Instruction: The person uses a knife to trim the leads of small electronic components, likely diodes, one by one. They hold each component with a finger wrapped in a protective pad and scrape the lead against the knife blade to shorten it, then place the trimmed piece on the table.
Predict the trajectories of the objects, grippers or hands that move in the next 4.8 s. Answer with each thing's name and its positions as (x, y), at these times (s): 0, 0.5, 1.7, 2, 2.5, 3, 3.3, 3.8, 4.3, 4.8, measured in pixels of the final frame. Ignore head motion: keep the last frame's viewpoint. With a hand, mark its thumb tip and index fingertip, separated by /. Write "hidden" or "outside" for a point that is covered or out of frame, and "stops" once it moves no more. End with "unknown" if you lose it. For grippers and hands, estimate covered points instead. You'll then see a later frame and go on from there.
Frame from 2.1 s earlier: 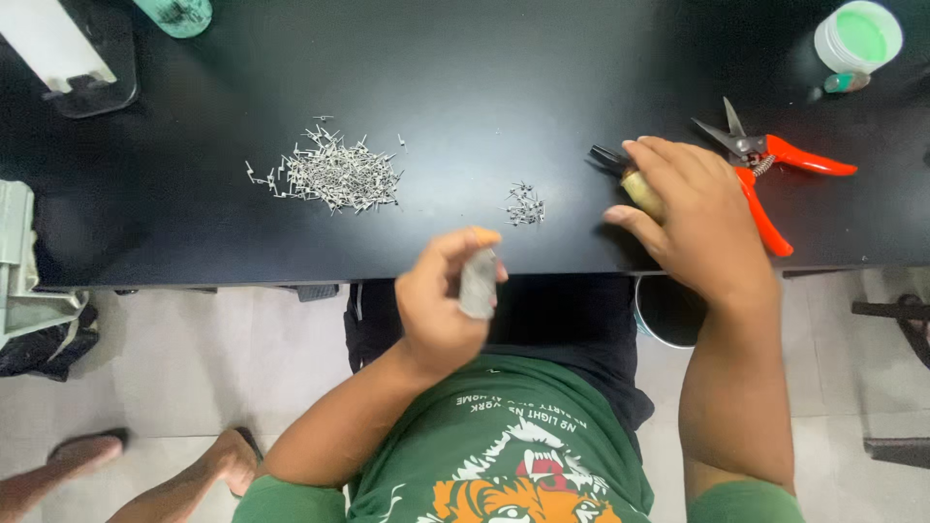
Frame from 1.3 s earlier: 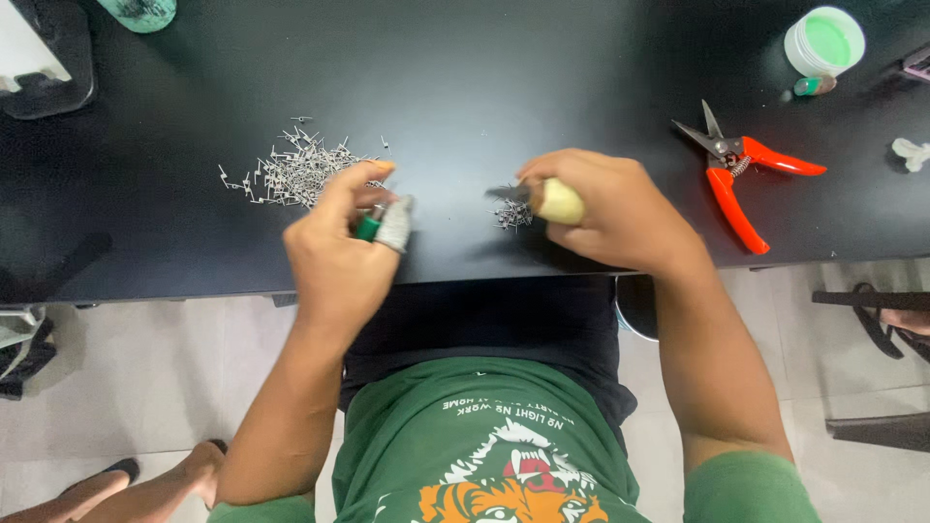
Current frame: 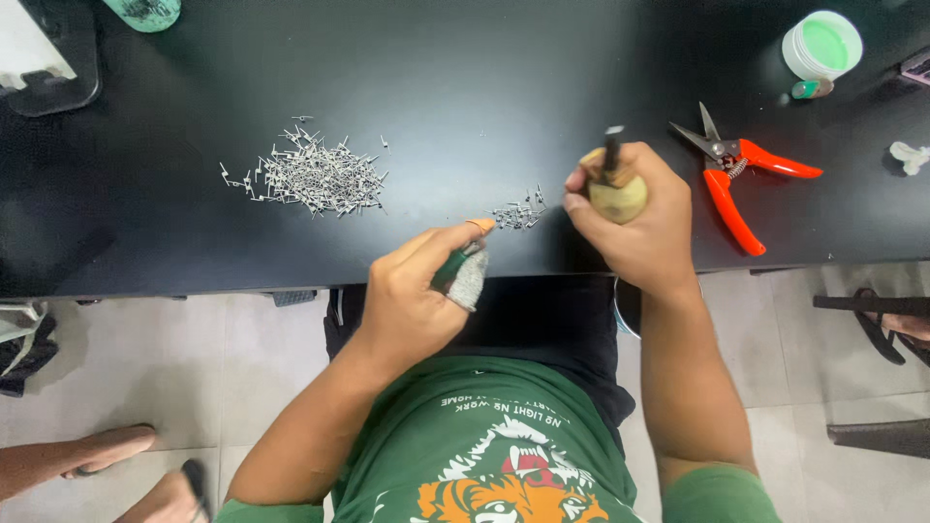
pliers with yellow wrapped handle: (618, 189) (628, 259) (553, 333) stops
green-handled pin tool: (452, 266) hidden (467, 295) (468, 295) hidden hidden hidden (452, 292) (454, 306) hidden
small metal wire component: (497, 237) (555, 269) (510, 266) (513, 268) (507, 268) stops
left hand: (479, 251)/(490, 233) (520, 277)/(546, 274) (509, 290)/(514, 263) (507, 291)/(515, 267) (500, 283)/(518, 265) (479, 282)/(503, 269) (473, 290)/(501, 264) (467, 301)/(505, 267) (465, 313)/(502, 273) (481, 286)/(500, 282)
right hand: (565, 198)/(582, 167) (557, 265)/(589, 239) (524, 339)/(531, 287) (525, 338)/(529, 287) (525, 335)/(529, 287) (525, 339)/(526, 290) stops

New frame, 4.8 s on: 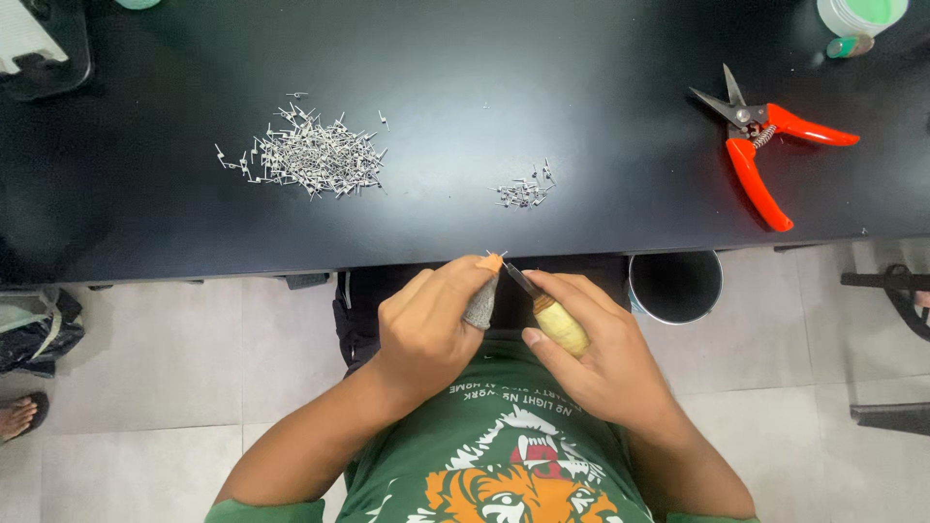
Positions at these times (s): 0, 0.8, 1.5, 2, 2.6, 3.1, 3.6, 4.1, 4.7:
pliers with yellow wrapped handle: (554, 317) (551, 321) (541, 329) (583, 348) (577, 372) (573, 365) (580, 369) (584, 352) (576, 321)
small metal wire component: (500, 256) (498, 261) hidden hidden (483, 389) (485, 384) (487, 392) (488, 391) (506, 275)
left hand: (479, 270)/(498, 267) (480, 276)/(496, 276) (480, 277)/(484, 271) (465, 394)/(473, 377) (475, 380)/(468, 389) (481, 383)/(470, 383) (468, 392)/(469, 389) (475, 382)/(468, 389) (468, 284)/(494, 289)
right hand: (529, 332)/(529, 273) (528, 335)/(528, 277) (528, 334)/(516, 285) (564, 362)/(542, 344) (566, 369)/(530, 357) (569, 367)/(537, 352) (564, 378)/(542, 354) (564, 370)/(545, 345) (549, 337)/(558, 276)

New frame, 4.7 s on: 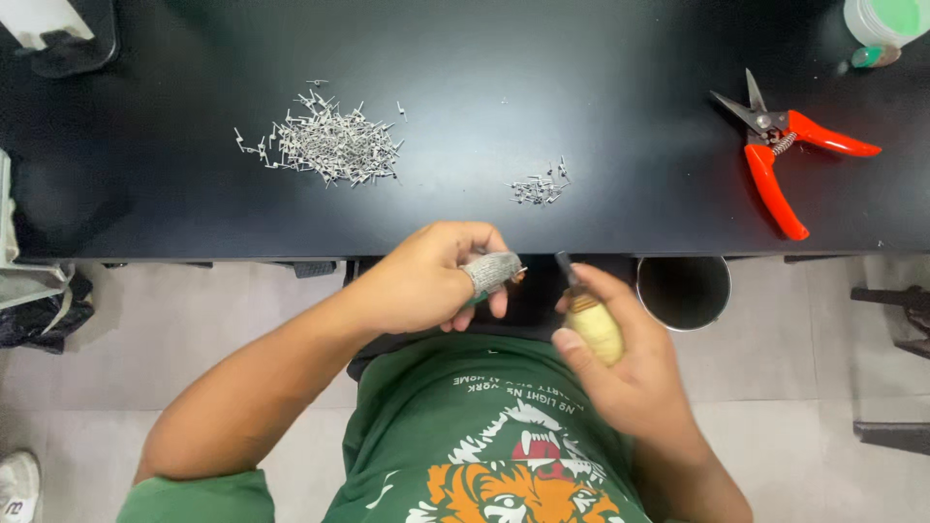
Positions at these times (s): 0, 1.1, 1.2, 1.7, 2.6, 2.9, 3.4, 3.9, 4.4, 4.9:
pliers with yellow wrapped handle: (590, 320) (553, 332) (553, 331) (548, 329) (555, 331) (557, 337) (553, 332) (563, 327) (560, 326) (556, 324)
small metal wire component: (522, 270) (523, 260) (521, 261) (518, 262) (517, 262) (520, 266) (517, 266) (516, 259) (516, 264) (510, 299)
left hand: (483, 278)/(509, 283) (480, 281)/(523, 253) (499, 281)/(525, 257) (496, 277)/(526, 258) (496, 279)/(519, 254) (484, 283)/(517, 254) (488, 285)/(521, 260) (495, 274)/(506, 254) (474, 283)/(506, 266) (504, 278)/(511, 269)
right hand: (561, 334)/(573, 274) (530, 339)/(539, 284) (530, 336)/(538, 282) (527, 341)/(531, 284) (532, 340)/(535, 285) (534, 343)/(541, 286) (532, 343)/(535, 286) (539, 341)/(542, 282) (541, 339)/(538, 281) (540, 328)/(533, 275)

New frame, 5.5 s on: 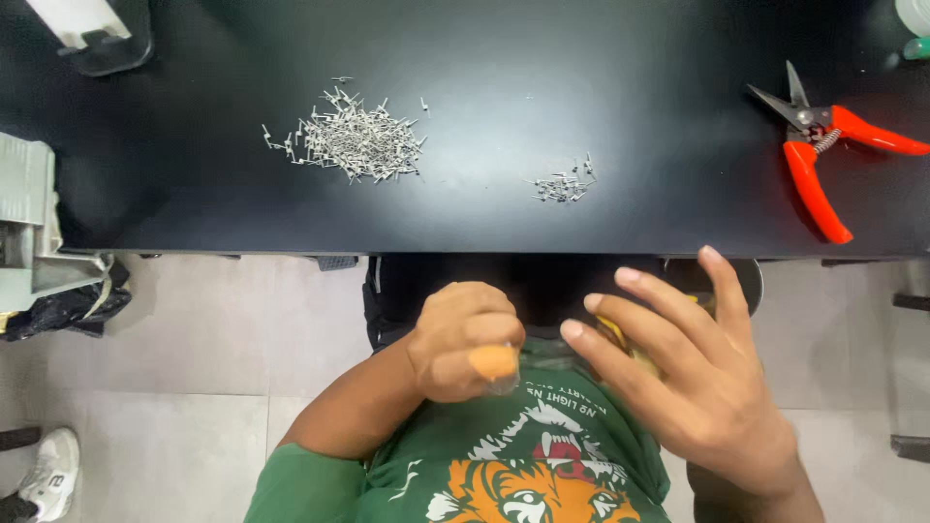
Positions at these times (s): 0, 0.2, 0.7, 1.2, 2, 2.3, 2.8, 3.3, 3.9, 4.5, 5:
pliers with yellow wrapped handle: (616, 338) (605, 353) (607, 342) (664, 165) (690, 154) (690, 154) (690, 154) (690, 154) (655, 128) (666, 124) (683, 196)
red-handled snips: (818, 132) (818, 132) (818, 132) (818, 132) (589, 266) (590, 268) (596, 275) (822, 132) stops
green-handled pin tool: hidden hidden hidden hidden (536, 277) (540, 280) (545, 281) (339, 161) (427, 181) (444, 204) hidden
small metal wire component: (518, 356) (514, 378) hidden hidden (545, 200) (545, 203) (556, 209) hidden hidden hidden hidden
left hand: (509, 370)/(500, 359) (502, 381)/(500, 380) (500, 363)/(498, 367) (486, 326)/(508, 302) (536, 214)/(546, 211) (545, 223)/(552, 218) (548, 213)/(555, 217) (365, 132)/(357, 120) (459, 168)/(447, 138) (473, 181)/(480, 159) (553, 238)/(566, 224)
right hand: (600, 335)/(575, 330) (600, 357)/(562, 344) (599, 348)/(569, 325) (637, 198)/(661, 119) (584, 303)/(595, 223) (584, 307)/(597, 225) (597, 311)/(605, 235) (778, 158)/(809, 101) (611, 170)/(629, 103) (601, 146)/(630, 112) (611, 207)/(637, 170)

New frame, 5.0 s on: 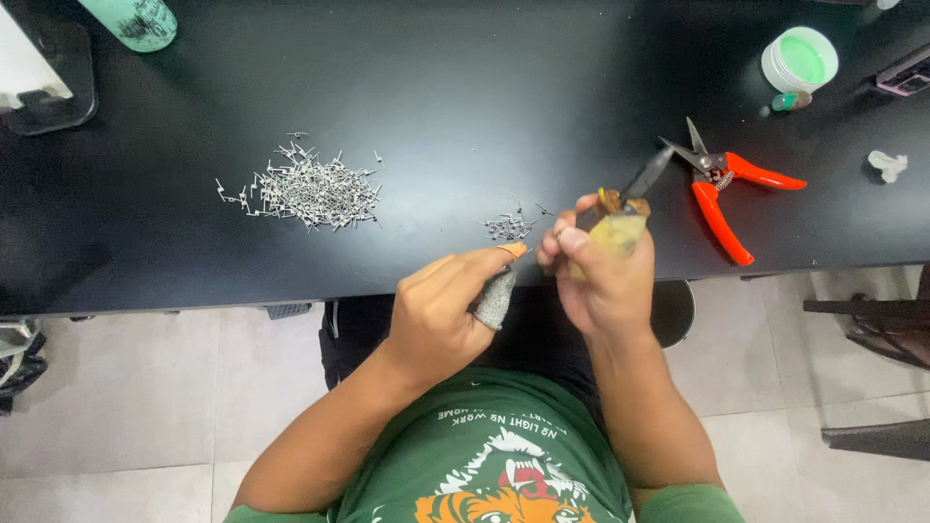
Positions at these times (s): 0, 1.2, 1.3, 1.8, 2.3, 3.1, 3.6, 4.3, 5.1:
pliers with yellow wrapped handle: (616, 230) (541, 331) (544, 335) (538, 338) (535, 333) (532, 339) (531, 341) (537, 341) (529, 347)
small metal wire component: hidden (490, 262) (491, 266) (498, 277) (494, 275) (489, 274) (494, 279) (490, 280) (478, 289)
left hand: (510, 271)/(521, 258) (486, 287)/(491, 257) (489, 292)/(498, 264) (494, 300)/(503, 270) (487, 290)/(503, 283) (477, 293)/(490, 268) (457, 305)/(486, 275) (474, 292)/(490, 290) (475, 307)/(475, 290)
right hand: (558, 240)/(577, 207) (514, 338)/(523, 278) (510, 347)/(524, 288) (516, 348)/(518, 293) (511, 336)/(513, 287) (513, 351)/(512, 297) (512, 354)/(515, 301) (516, 355)/(514, 299) (517, 352)/(509, 305)

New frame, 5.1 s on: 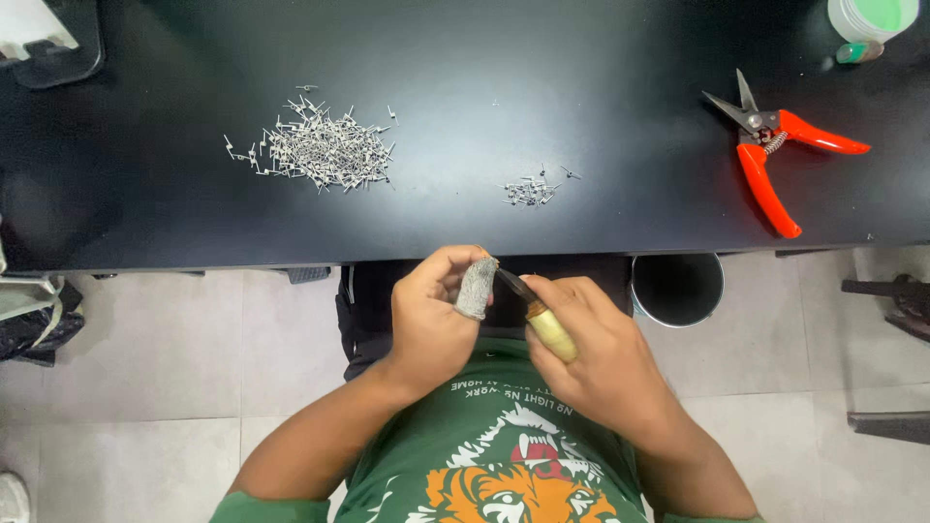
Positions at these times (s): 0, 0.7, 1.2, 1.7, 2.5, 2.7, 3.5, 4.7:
pliers with yellow wrapped handle: (546, 324) (593, 346) (583, 357) (611, 169) (636, 265) (629, 269) (551, 320) (547, 322)
green-handled pin tool: hidden hidden hidden (308, 185) hidden hidden (462, 280) hidden
small metal wire component: (494, 261) (489, 377) (489, 381) hidden hidden hidden hidden hidden
small metal wire component: hidden hidden hidden hidden (563, 266) (563, 265) (508, 249) (511, 243)
left hand: (490, 281)/(491, 262) (480, 373)/(467, 379) (476, 384)/(468, 385) (335, 155)/(305, 120) (534, 276)/(556, 269) (524, 274)/(551, 268) (501, 277)/(516, 243) (458, 264)/(505, 238)
right hand: (534, 329)/(526, 279) (572, 349)/(554, 345) (570, 361)/(545, 344) (591, 187)/(594, 163) (570, 260)/(597, 239) (567, 264)/(593, 243) (526, 329)/(529, 275) (530, 328)/(535, 270)

